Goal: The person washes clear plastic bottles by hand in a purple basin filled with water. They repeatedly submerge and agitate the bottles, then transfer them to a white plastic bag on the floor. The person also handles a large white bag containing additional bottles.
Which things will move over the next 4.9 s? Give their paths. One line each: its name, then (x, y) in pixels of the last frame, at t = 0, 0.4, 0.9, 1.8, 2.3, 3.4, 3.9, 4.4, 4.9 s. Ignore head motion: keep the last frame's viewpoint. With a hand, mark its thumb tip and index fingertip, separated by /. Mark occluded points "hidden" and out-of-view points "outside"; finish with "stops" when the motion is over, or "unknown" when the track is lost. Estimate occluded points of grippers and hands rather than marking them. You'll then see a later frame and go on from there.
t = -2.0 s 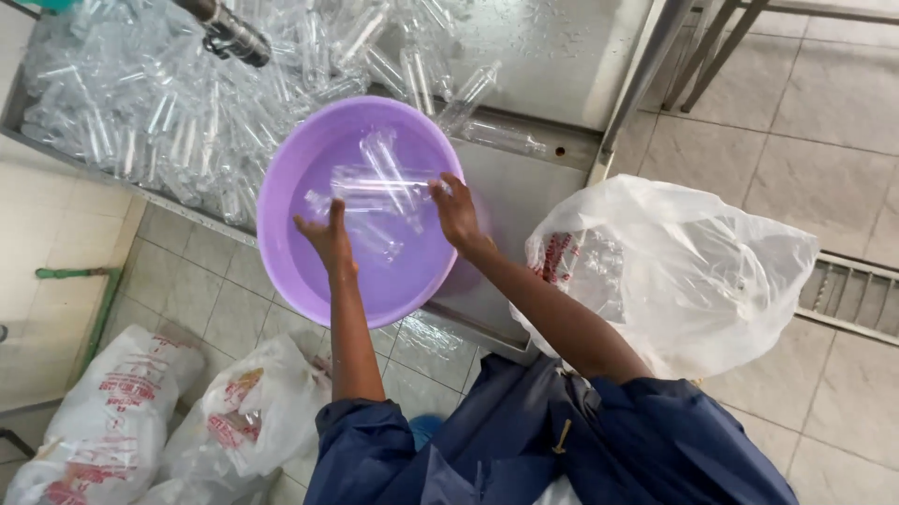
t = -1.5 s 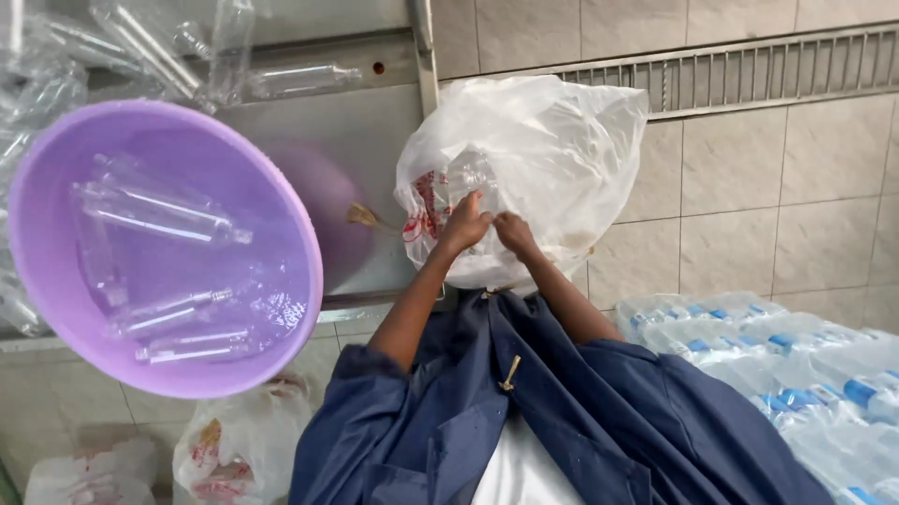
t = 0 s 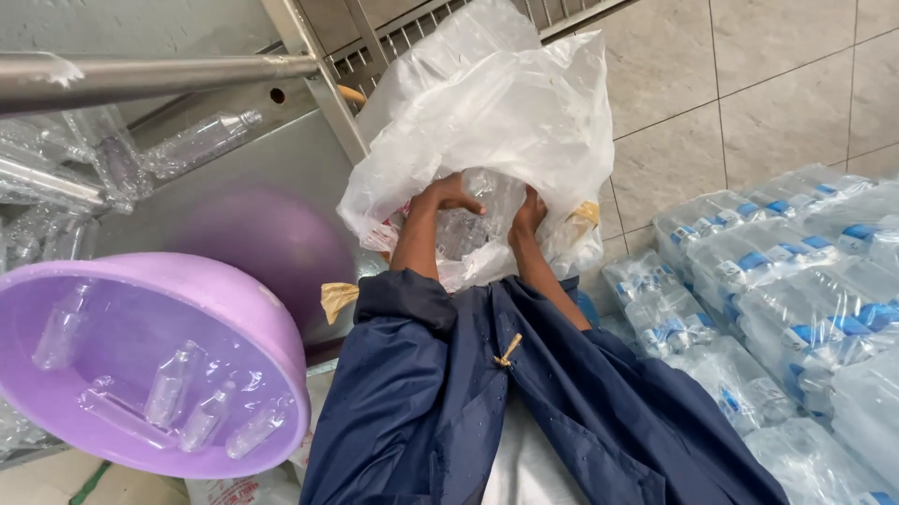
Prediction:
white plastic bag: (485, 140) (480, 154) (482, 163) (480, 156) (481, 168) stops
bunch of clear plastic bottles: (480, 210) (484, 219) (484, 224) (477, 211) (478, 223) (535, 242) (533, 328) (148, 394) (102, 464)
left hand: (493, 217)/(467, 173) (494, 224)/(469, 184) (471, 248)/(451, 202) (463, 254)/(458, 230) (476, 226)/(477, 195) (534, 271)/(517, 204) (544, 369)/(520, 288) (173, 440)/(50, 380) (185, 450)/(136, 455)
right hand: (534, 170)/(536, 179) (534, 196)/(530, 193) (544, 194)/(537, 192) (540, 187)/(527, 185) (538, 192)/(527, 189) (594, 203)/(550, 198) (544, 243)/(489, 245) (165, 246)/(123, 262) (416, 205)/(430, 162)

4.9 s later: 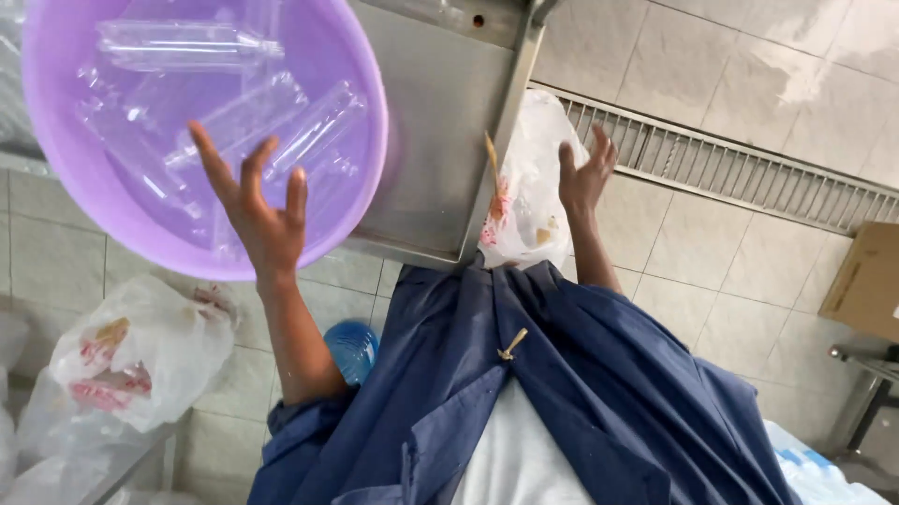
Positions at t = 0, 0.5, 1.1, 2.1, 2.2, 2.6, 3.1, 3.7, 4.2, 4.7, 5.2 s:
white plastic bag: (531, 182) (541, 179) (569, 165) (552, 199) (551, 200) (537, 194) stops
clear plastic bottle: hidden hidden hidden hidden hidden (215, 181) (227, 145) (207, 115) (205, 123) (217, 132) (217, 148)
clear plastic bottle: hidden hidden hidden hidden hidden hidden (304, 140) (259, 146) (284, 143) (292, 144) (224, 159)
left hand: (304, 169)/(279, 136) (534, 223)/(474, 202) (535, 199)/(541, 192) (474, 262)/(471, 212) (451, 270)/(443, 221) (223, 215)/(208, 185) (245, 159)/(214, 113) (221, 121)/(192, 71) (223, 127)/(188, 79) (236, 126)/(197, 85) (234, 130)/(220, 109)
right hand: (561, 145)/(593, 125) (554, 258)/(562, 257) (586, 246)/(576, 251) (536, 286)/(555, 295) (557, 296)/(582, 302) (381, 216)/(395, 176) (267, 185)/(274, 126) (211, 151)/(267, 155) (265, 167)/(259, 136) (269, 166)/(277, 134) (210, 183)/(207, 131)

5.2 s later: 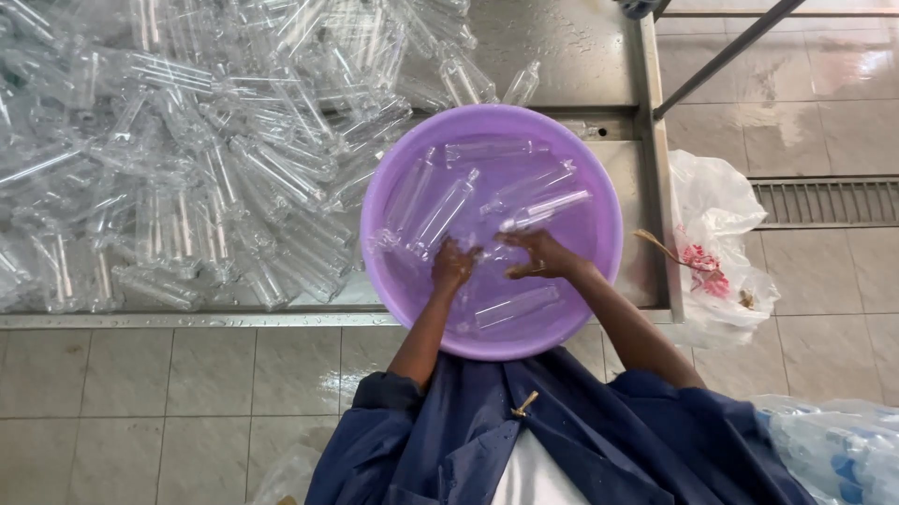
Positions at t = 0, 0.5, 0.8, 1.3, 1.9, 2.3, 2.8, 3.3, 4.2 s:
clear plastic bottle: (461, 267) (444, 192) (478, 226) (467, 230) (475, 249) (477, 264) (476, 272) (432, 285) hidden
clear plastic bottle: (513, 257) (643, 183) (566, 212) (504, 211) (532, 240) (552, 246) (564, 251) (476, 281) hidden
left hand: (482, 246)/(456, 238) (456, 210)/(419, 159) (492, 243)/(467, 199) (484, 227)/(456, 219) (462, 214)/(493, 227) (460, 234)/(500, 250) (462, 236)/(491, 252) (405, 255)/(446, 242) (141, 13)/(132, 44)
right hand: (504, 279)/(495, 241) (678, 182)/(688, 150) (568, 200)/(614, 175) (485, 220)/(510, 197) (518, 202)/(492, 223) (548, 222)/(527, 235) (550, 216)/(531, 233) (477, 233)/(484, 218) (510, 240)/(509, 244)

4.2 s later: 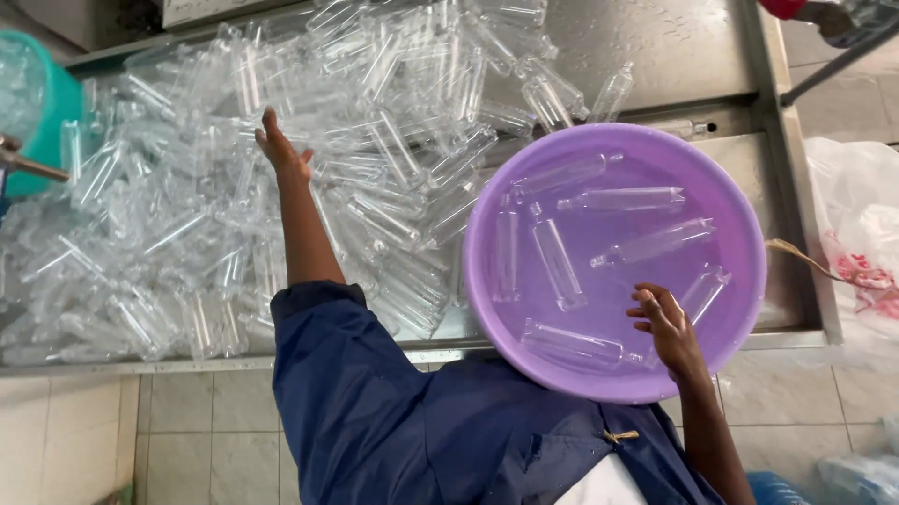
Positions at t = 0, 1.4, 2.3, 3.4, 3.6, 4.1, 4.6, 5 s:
clear plastic bottle: (556, 257) (537, 253) (579, 190) (579, 243) (603, 250) (610, 250) (555, 271) (496, 276)
clear plastic bottle: (653, 243) (617, 210) (771, 181) (621, 248) (657, 239) (666, 237) (622, 267) (533, 266)
left hand: (262, 103)/(252, 126) (549, 265)/(518, 231) (610, 233)/(544, 165) (564, 207)/(560, 213) (575, 218)/(608, 237) (579, 217)/(619, 241) (531, 258)/(580, 250) (472, 278)/(498, 243)
right hand: (644, 289)/(637, 288) (608, 228)/(604, 194) (739, 196)/(805, 156) (639, 208)/(625, 210) (670, 214)/(629, 246) (680, 213)/(638, 247) (626, 252)/(640, 217) (547, 289)/(541, 237)

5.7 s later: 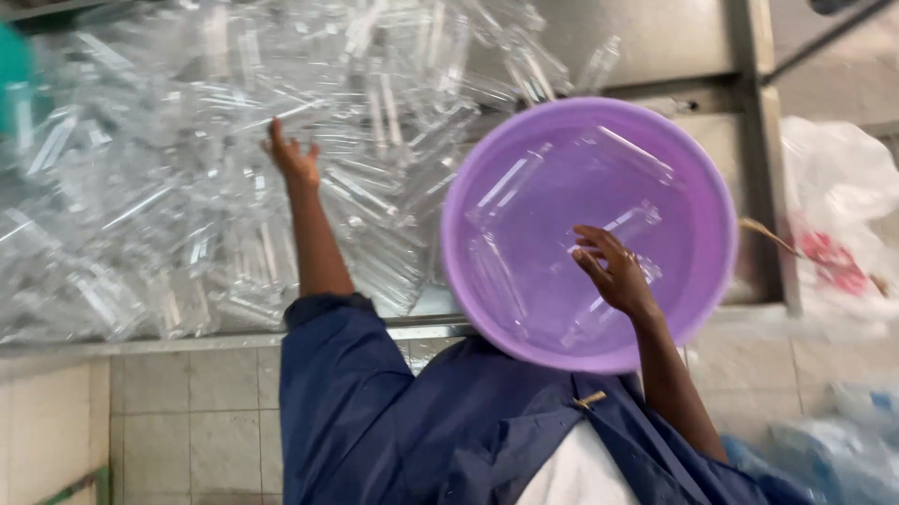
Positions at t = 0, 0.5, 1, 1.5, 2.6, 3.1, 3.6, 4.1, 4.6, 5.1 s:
clear plastic bottle: (499, 283) (520, 282) (552, 247) (523, 231) (505, 223) (549, 204) (561, 233) (596, 239) (599, 245) (600, 249)
clear plastic bottle: (621, 229) (616, 233) (609, 222) (606, 215) (666, 204) (599, 203) (602, 242) (648, 236) (654, 245) (655, 249)
left hand: (269, 116)/(257, 122) (535, 300)/(532, 258) (555, 265)/(524, 238) (538, 215)/(517, 241) (477, 227)/(481, 219) (563, 218)/(526, 204) (538, 198)/(548, 207) (565, 207)/(584, 218) stops
right hand: (574, 254)/(575, 232) (596, 270)/(582, 229) (594, 235)/(594, 207) (587, 226)/(611, 200) (667, 202)/(696, 178) (581, 225)/(613, 181) (615, 210)/(618, 192) (658, 202)/(621, 228) (671, 209)/(626, 233) (667, 214)/(623, 229)

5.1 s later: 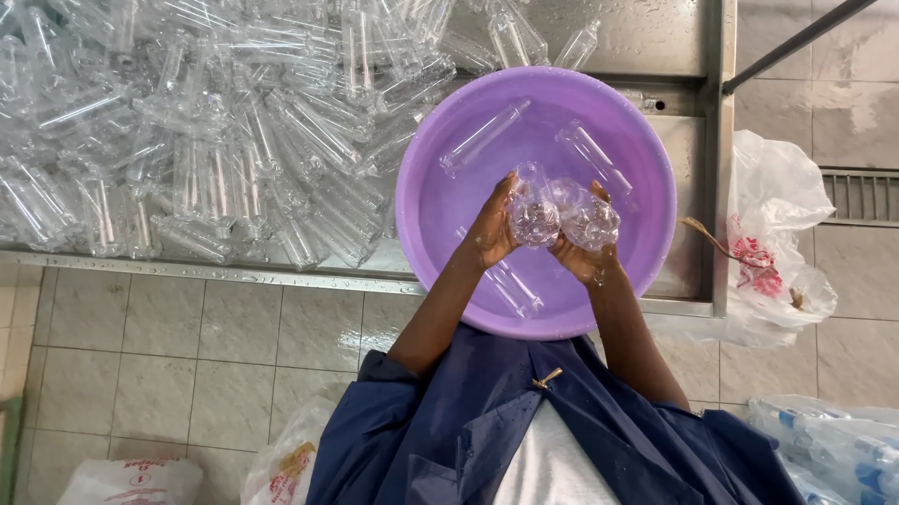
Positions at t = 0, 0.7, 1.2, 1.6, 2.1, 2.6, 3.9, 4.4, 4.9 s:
clear plastic bottle: (534, 210) (534, 210) (471, 233) (368, 268) (314, 123) (363, 27) hidden hidden hidden
clear plastic bottle: (584, 217) (587, 222) (529, 233) (411, 253) (339, 123) (409, 77) hidden hidden hidden
clear plastic bottle: (483, 136) (483, 136) (483, 136) (483, 136) (483, 136) (483, 136) (492, 180) (491, 121) (460, 146)
clear plastic bottle: (506, 278) (506, 278) (506, 278) (506, 278) (506, 278) (510, 235) (528, 184) (574, 137) (575, 165)
left hand: (506, 169)/(527, 184) (505, 172)/(528, 184) (449, 212)/(491, 200) (335, 257)/(389, 213) (315, 93)/(297, 77) (421, 88)/(384, 58) (505, 198)/(476, 178) (498, 157)/(470, 89) (470, 175)/(443, 124)
right hand: (597, 182)/(559, 195) (582, 189)/(574, 184) (524, 204)/(547, 174) (415, 241)/(433, 192) (473, 232)/(491, 216) (491, 264)/(531, 227) (513, 199)/(538, 184) (551, 165)/(592, 130) (561, 185)/(593, 152)

